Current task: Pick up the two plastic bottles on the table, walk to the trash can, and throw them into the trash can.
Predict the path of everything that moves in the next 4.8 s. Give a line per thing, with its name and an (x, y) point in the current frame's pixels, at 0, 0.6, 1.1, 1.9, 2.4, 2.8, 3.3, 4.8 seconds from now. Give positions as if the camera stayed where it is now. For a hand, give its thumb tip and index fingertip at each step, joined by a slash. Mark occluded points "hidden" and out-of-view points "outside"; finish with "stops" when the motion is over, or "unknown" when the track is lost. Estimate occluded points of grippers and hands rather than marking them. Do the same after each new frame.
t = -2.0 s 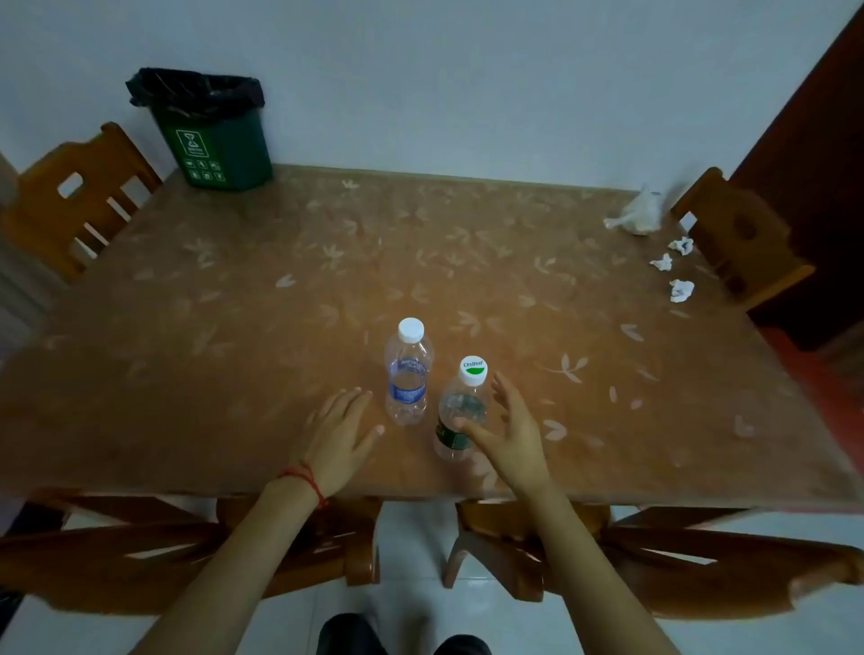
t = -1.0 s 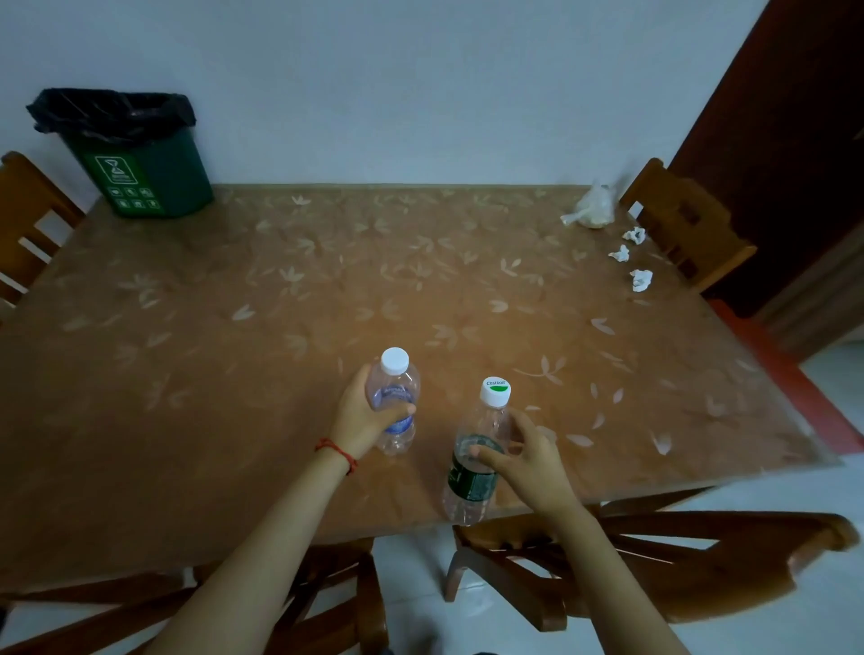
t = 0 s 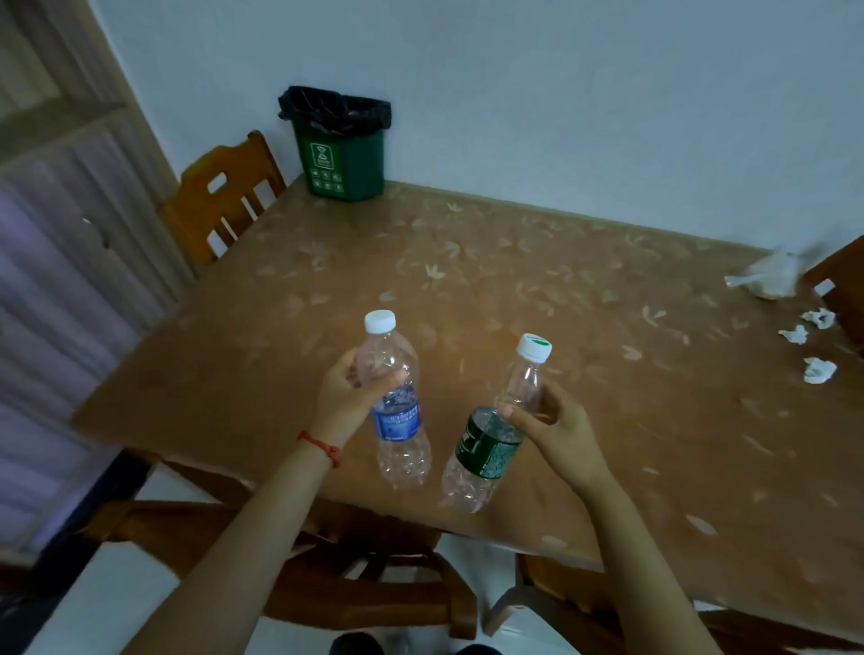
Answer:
clear plastic bottle with blue label: (394, 402) (308, 466) outside hidden outside outside outside outside
clear plastic bottle with green label: (495, 427) (434, 412) (241, 564) outside outside outside outside outside
left hand: (404, 373)/(393, 354) (293, 414)/(280, 392) outside unknown
right hand: (499, 408)/(507, 382) (438, 387)/(424, 348) (240, 512)/(215, 476) outside outside outside outside outside

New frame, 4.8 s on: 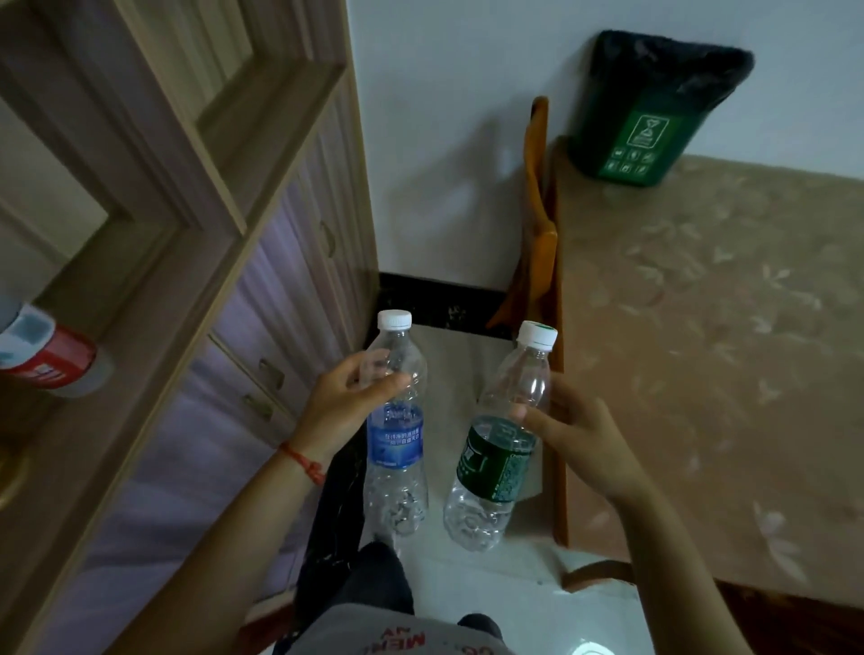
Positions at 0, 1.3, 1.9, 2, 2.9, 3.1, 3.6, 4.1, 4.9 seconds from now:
clear plastic bottle with blue label: (396, 427) (442, 147) (497, 107) (508, 100) (565, 95) (567, 92) (571, 94) (584, 72) (651, 21)
clear plastic bottle with green label: (499, 440) (500, 97) (534, 60) (542, 53) outside outside (691, 7) (658, 43) (658, 43)
left hand: (414, 373)/(399, 350) (460, 81)/(454, 77) (525, 39)/(523, 49) (533, 23)/(537, 44) (595, 22)/(593, 31) (596, 19)/(595, 26) (598, 18)/(597, 31) outside/(606, 2) outside
right hand: (511, 408)/(508, 387) (513, 76)/(512, 82) (554, 51)/(559, 59) (564, 45)/(568, 55) outside/(701, 1) outside outside/(728, 17) (673, 47)/(704, 57) (617, 118)/(642, 133)

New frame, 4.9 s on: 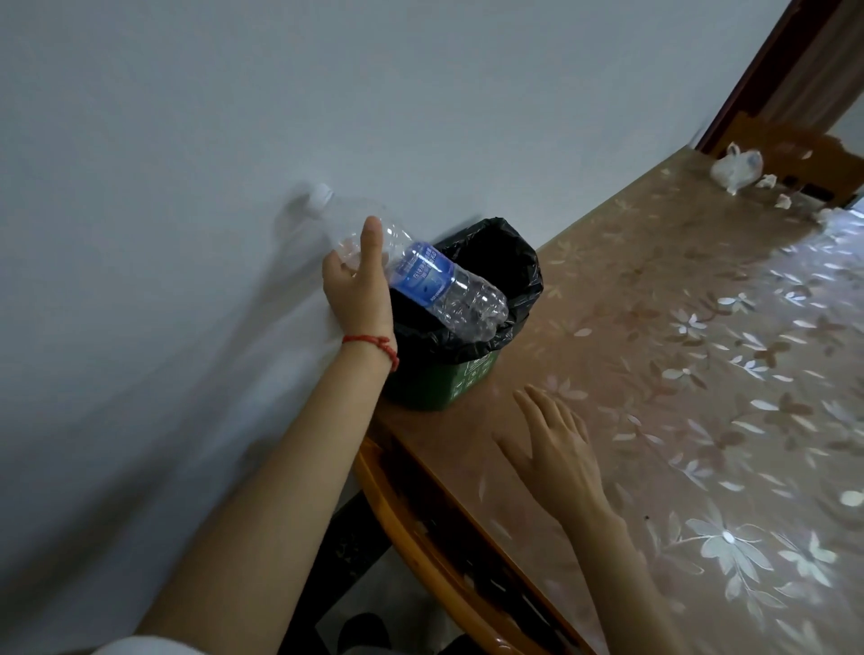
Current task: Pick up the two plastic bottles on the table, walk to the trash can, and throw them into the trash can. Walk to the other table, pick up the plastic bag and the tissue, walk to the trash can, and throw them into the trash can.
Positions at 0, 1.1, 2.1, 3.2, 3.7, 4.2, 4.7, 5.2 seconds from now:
clear plastic bottle with blue label: (414, 269) (401, 308) (401, 308) hidden hidden hidden hidden hidden
left hand: (375, 212)/(370, 239) (406, 396)/(384, 356) (537, 515)/(533, 455) outside outside unknown
right hand: (497, 430)/(517, 401) (473, 454)/(490, 410) (609, 572)/(647, 536) outside unknown

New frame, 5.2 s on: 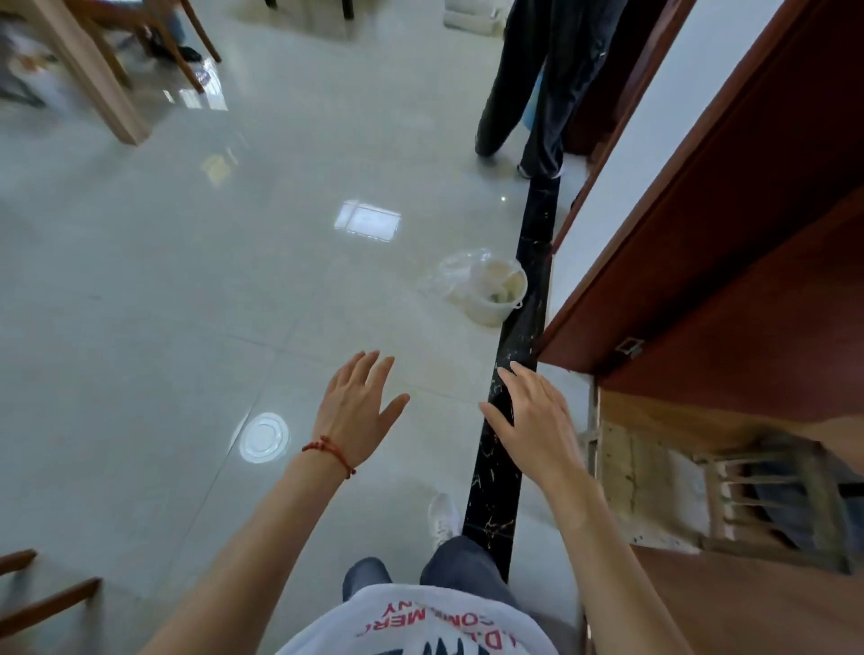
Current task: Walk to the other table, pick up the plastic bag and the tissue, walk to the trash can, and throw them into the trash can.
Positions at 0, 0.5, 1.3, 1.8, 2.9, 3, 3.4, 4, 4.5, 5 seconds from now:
left hand: (405, 392)/(384, 371) (355, 294)/(334, 293) (92, 259)/(76, 278) outside outside outside outside outside outside outside
right hand: (484, 396)/(502, 359) (426, 282)/(437, 265) (152, 203)/(161, 195) (6, 143)/(15, 144) outside outside outside outside outside outside

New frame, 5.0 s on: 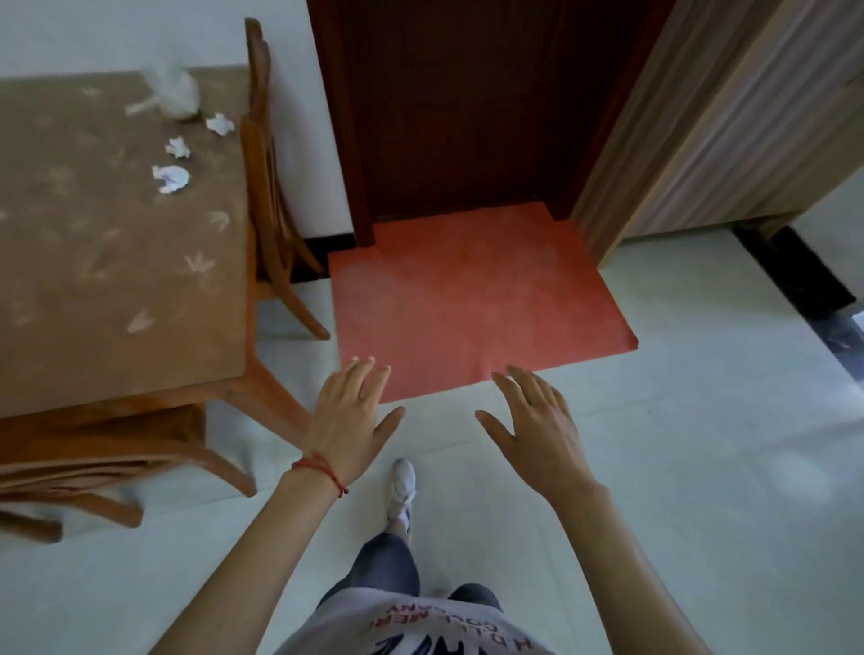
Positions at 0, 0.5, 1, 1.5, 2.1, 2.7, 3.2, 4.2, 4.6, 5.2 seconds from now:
crumpled white tissue: (220, 124) (220, 124) (220, 124) (220, 124) (220, 124) (220, 124) (220, 124) (211, 115) (192, 102) (192, 113)
left hand: (404, 392)/(379, 382) (382, 209)/(361, 218) (379, 133)/(358, 139) (353, 79)/(336, 84) (279, 31)/(263, 39) (208, 51)/(191, 72) (207, 80)/(193, 103) (210, 113)/(206, 109) (191, 101)/(184, 93) (191, 111)/(185, 106)
right hand: (480, 409)/(497, 382) (439, 223)/(453, 219) (424, 127)/(432, 117) (390, 68)/(392, 54) (309, 15)/(308, 4) (213, 12)/(202, 20) (204, 36)/(186, 35) (190, 44)/(173, 43) (177, 74)/(150, 67) (168, 80)/(159, 82)

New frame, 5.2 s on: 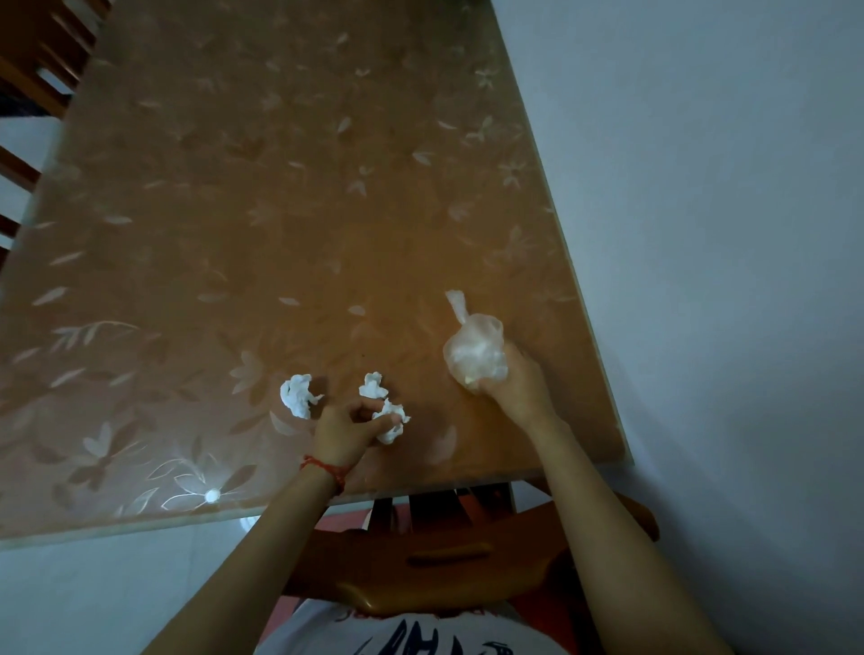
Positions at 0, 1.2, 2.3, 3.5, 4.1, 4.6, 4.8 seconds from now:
knotted plastic bag with scraps: (477, 351) (417, 363) outside outside outside outside outside
crumpled white tissue: (391, 421) (306, 409) outside outside outside outside outside
left hand: (397, 419)/(390, 415) (310, 404)/(307, 399) outside outside outside outside outside
right hand: (479, 368)/(476, 354) (418, 379)/(423, 357) outside outside outside outside outside

